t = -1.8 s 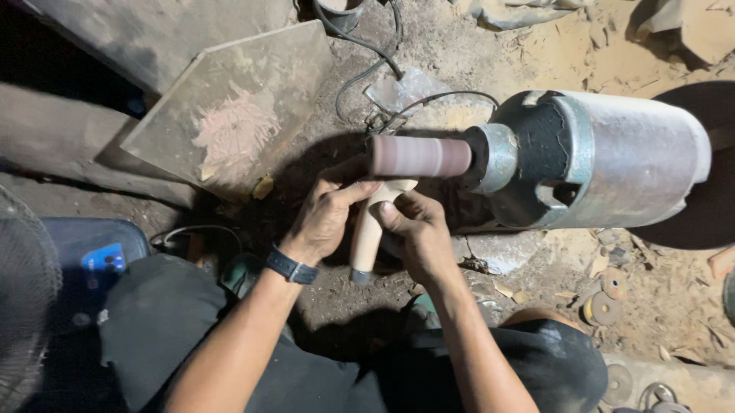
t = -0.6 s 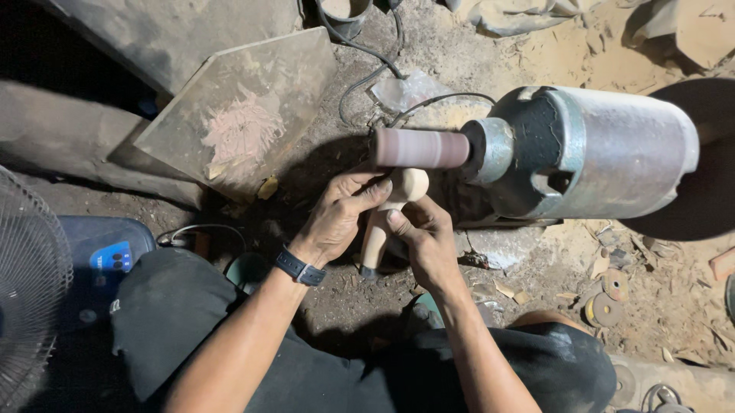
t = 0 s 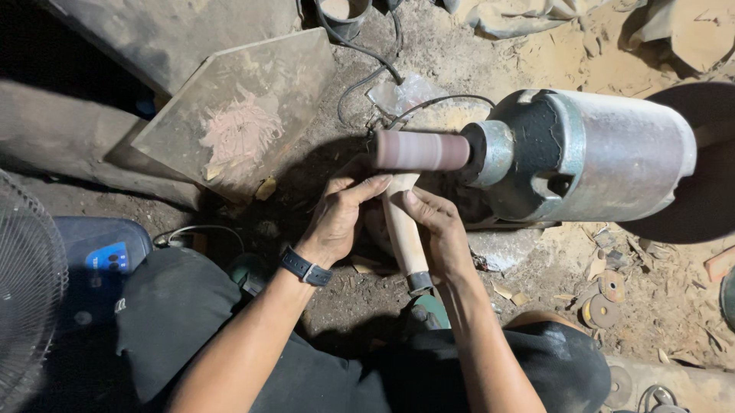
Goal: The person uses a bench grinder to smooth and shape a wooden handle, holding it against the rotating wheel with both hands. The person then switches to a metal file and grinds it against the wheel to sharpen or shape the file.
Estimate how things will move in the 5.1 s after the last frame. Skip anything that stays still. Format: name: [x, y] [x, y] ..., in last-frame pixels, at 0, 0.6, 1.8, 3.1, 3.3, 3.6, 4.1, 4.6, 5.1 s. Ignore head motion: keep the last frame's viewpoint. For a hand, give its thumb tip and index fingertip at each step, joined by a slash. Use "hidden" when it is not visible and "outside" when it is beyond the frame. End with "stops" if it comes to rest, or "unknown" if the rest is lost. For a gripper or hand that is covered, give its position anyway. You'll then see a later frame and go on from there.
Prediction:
curved wooden handle with black ferrule: [403, 229] [410, 221] [410, 214] [402, 230] [405, 224] [412, 221] [403, 229] [409, 224] [406, 215]
left hand: [381, 179]/[392, 176] [378, 173]/[383, 159] [386, 173]/[395, 173] [390, 194]/[402, 195] [389, 208]/[399, 182] [387, 209]/[404, 183] [388, 193]/[400, 192] [390, 190]/[402, 177] [390, 207]/[398, 188]
right hand: [409, 194]/[390, 194] [412, 181]/[393, 194] [427, 182]/[402, 191] [411, 219]/[401, 203] [412, 227]/[413, 185] [409, 229]/[414, 188] [411, 216]/[405, 204] [422, 201]/[408, 202] [413, 223]/[405, 192]

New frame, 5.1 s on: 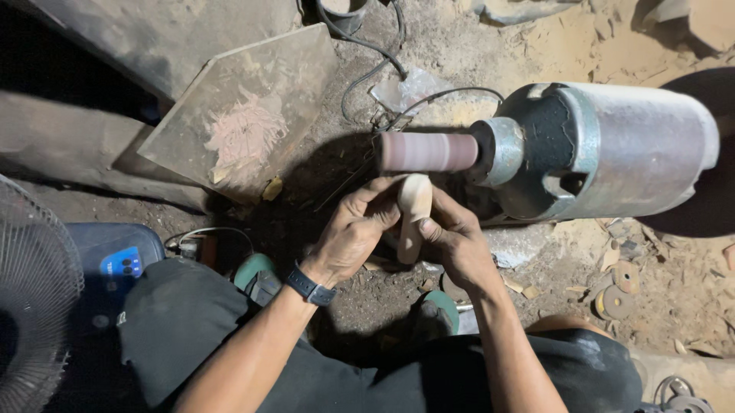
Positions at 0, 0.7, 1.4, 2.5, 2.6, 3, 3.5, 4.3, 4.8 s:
curved wooden handle with black ferrule: [413, 216] [403, 227] [405, 223] [411, 199] [413, 197] [411, 195] [407, 205] [412, 209] [399, 222]
left hand: [397, 208]/[405, 188] [398, 183]/[398, 202] [399, 193]/[404, 195] [393, 182]/[419, 186] [392, 182]/[414, 187] [394, 190]/[408, 183] [382, 185]/[417, 183] [410, 218]/[421, 195] [382, 194]/[384, 166]
right hand: [421, 223]/[412, 192] [420, 198]/[397, 204] [418, 205]/[400, 203] [390, 225]/[407, 214] [389, 222]/[408, 213] [389, 211]/[411, 203] [400, 241]/[421, 205] [400, 245]/[421, 212] [419, 251]/[395, 247]

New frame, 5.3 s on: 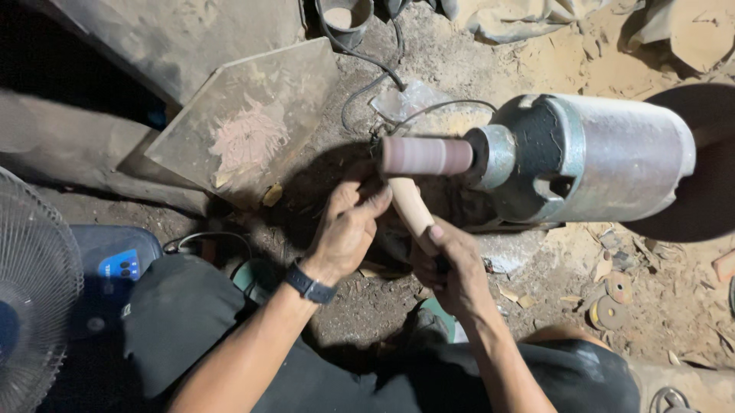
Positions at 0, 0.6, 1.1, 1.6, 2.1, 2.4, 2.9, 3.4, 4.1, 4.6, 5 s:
curved wooden handle with black ferrule: [411, 209] [399, 236] [396, 228] [399, 218] [412, 207] [411, 223] [415, 213] [392, 229] [384, 179] [419, 134] [417, 135]
left hand: [385, 192]/[392, 175] [375, 225]/[372, 187] [373, 200]/[388, 184] [369, 186]/[384, 181] [374, 180]/[381, 156] [374, 196]/[386, 179] [380, 181]/[381, 183] [341, 199]/[351, 214] [369, 187]/[380, 187] [377, 153]/[390, 158] [370, 162]/[388, 168]
right hand: [436, 227]/[428, 248] [425, 268]/[396, 257] [398, 266]/[406, 238] [428, 230]/[405, 235] [439, 206]/[428, 225] [445, 229]/[426, 246] [447, 216]/[432, 233] [427, 237]/[424, 233] [374, 225]/[373, 221] [391, 193]/[386, 196] [391, 198]/[387, 200]

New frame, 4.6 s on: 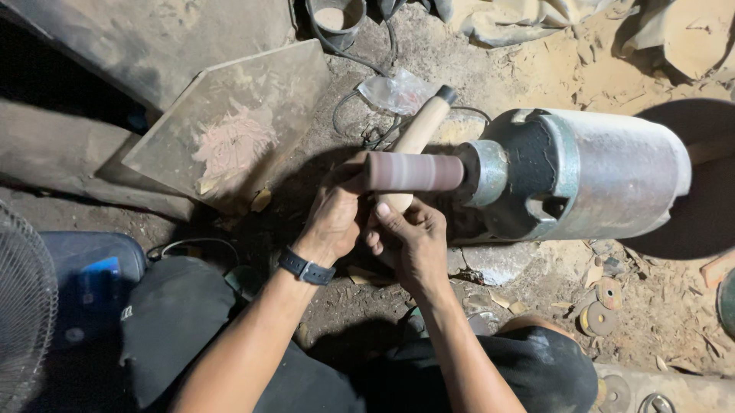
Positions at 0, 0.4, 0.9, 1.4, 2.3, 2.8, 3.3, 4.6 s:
curved wooden handle with black ferrule: [411, 145] [410, 145] [409, 161] [412, 146] [410, 260] [475, 304] [511, 349] [528, 364]
left hand: [369, 164]/[382, 169] [361, 172]/[380, 178] [375, 186]/[402, 195] [380, 186]/[390, 197] [355, 251]/[358, 225] [406, 328]/[415, 350] [451, 305]/[452, 304] [530, 331]/[543, 305]
right hand: [382, 204]/[378, 208] [383, 210]/[378, 211] [396, 224]/[387, 221] [399, 211]/[388, 218] [455, 283]/[430, 247] [467, 341]/[453, 280] outside/[552, 357] [540, 409]/[502, 365]

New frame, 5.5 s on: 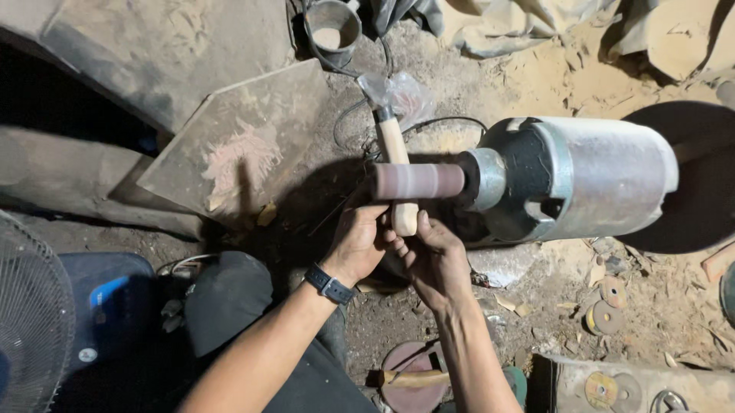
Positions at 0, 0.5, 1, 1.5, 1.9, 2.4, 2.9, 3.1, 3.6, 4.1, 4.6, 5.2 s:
curved wooden handle with black ferrule: [397, 161] [395, 148] [392, 150] [396, 175] [398, 145] [405, 166] [411, 144] [409, 147] [416, 159] [416, 153] [408, 156] [400, 159]
left hand: [390, 196]/[389, 210] [381, 173]/[402, 175] [383, 175]/[404, 172] [384, 202]/[392, 215] [391, 172]/[416, 173] [390, 201]/[394, 206] [377, 169]/[406, 176] [375, 164]/[399, 179] [380, 185]/[390, 172] [382, 173]/[392, 175] [376, 181]/[385, 165] [379, 183]/[382, 184]
right hand: [428, 210]/[400, 215] [424, 206]/[401, 201] [422, 203]/[398, 201] [417, 222]/[394, 226] [426, 202]/[404, 210] [427, 222]/[398, 222] [427, 205]/[405, 205] [426, 207]/[403, 208] [425, 217]/[390, 212] [427, 212]/[395, 216] [422, 214]/[388, 212] [420, 218]/[389, 213]

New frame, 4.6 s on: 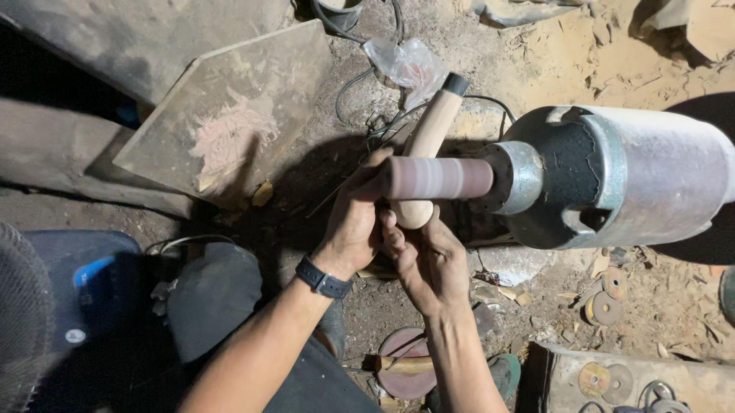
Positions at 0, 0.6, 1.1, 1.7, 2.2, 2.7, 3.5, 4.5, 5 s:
curved wooden handle with black ferrule: [425, 143] [417, 147] [407, 134] [403, 274] [550, 369] [597, 385] [566, 375] [587, 398] [526, 390]
wide flat metal blade: hidden hidden hidden hidden [572, 366] [572, 366] [572, 366] [572, 366] [551, 353]
left hand: [388, 170]/[397, 151] [393, 174]/[396, 175] [385, 145]/[392, 158] [394, 292]/[393, 265] [470, 343]/[474, 339] [431, 343]/[431, 338] [478, 343]/[478, 337] [433, 328]/[440, 320] [456, 314]/[460, 312]
right hand: [437, 209]/[399, 204] [433, 212]/[400, 205] [434, 202]/[411, 196] [437, 327]/[429, 287] [584, 349]/[537, 337] [621, 369]/[587, 356] [598, 373]/[564, 354] [606, 392]/[591, 385] [535, 387]/[528, 371]

